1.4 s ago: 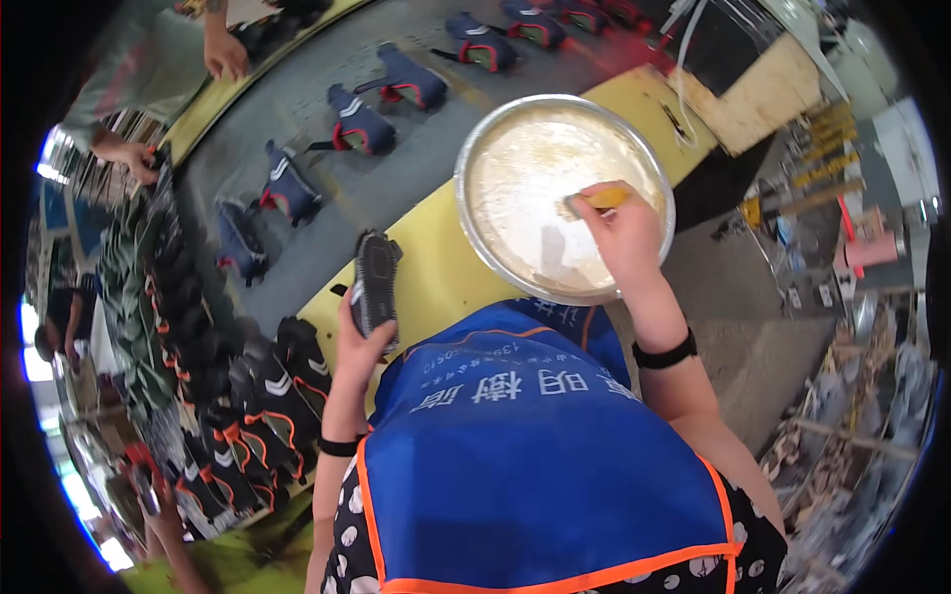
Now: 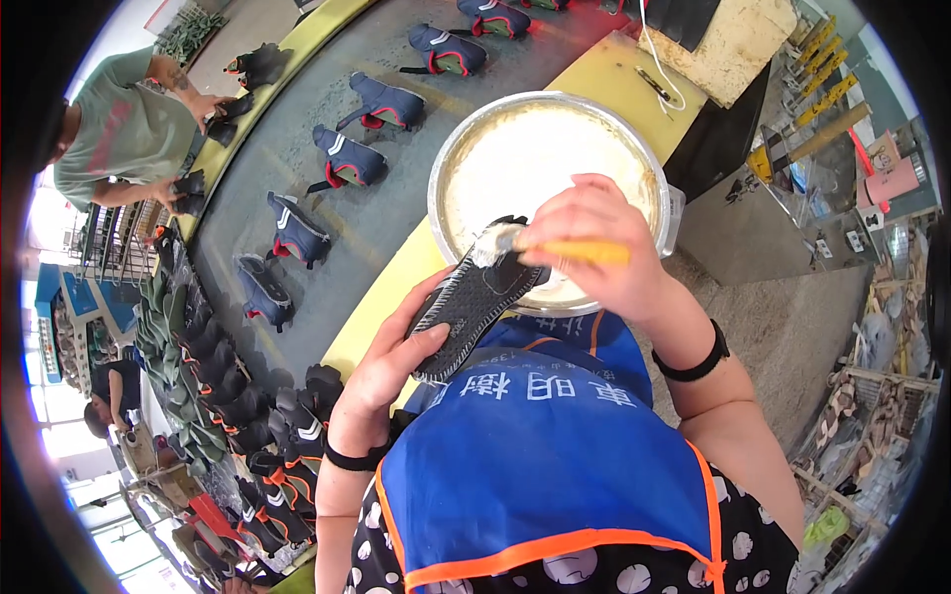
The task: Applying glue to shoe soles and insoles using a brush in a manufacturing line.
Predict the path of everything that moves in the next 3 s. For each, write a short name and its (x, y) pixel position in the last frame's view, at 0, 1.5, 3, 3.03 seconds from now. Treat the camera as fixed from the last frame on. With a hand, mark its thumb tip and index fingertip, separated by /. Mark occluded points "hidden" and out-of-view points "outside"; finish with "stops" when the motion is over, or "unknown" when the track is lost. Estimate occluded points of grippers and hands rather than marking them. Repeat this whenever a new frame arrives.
dark shoe upper with stitched black sole: (473, 301) (444, 289) (456, 314) (455, 314)
yellow-handled glue brush: (557, 249) (533, 266) (534, 216) (536, 210)
left hand: (445, 331)/(455, 273) (441, 352)/(409, 283) (413, 357)/(430, 298) (412, 357)/(428, 298)
right hand: (532, 262)/(534, 245) (501, 262)/(527, 276) (510, 237)/(507, 224) (512, 234)/(507, 220)

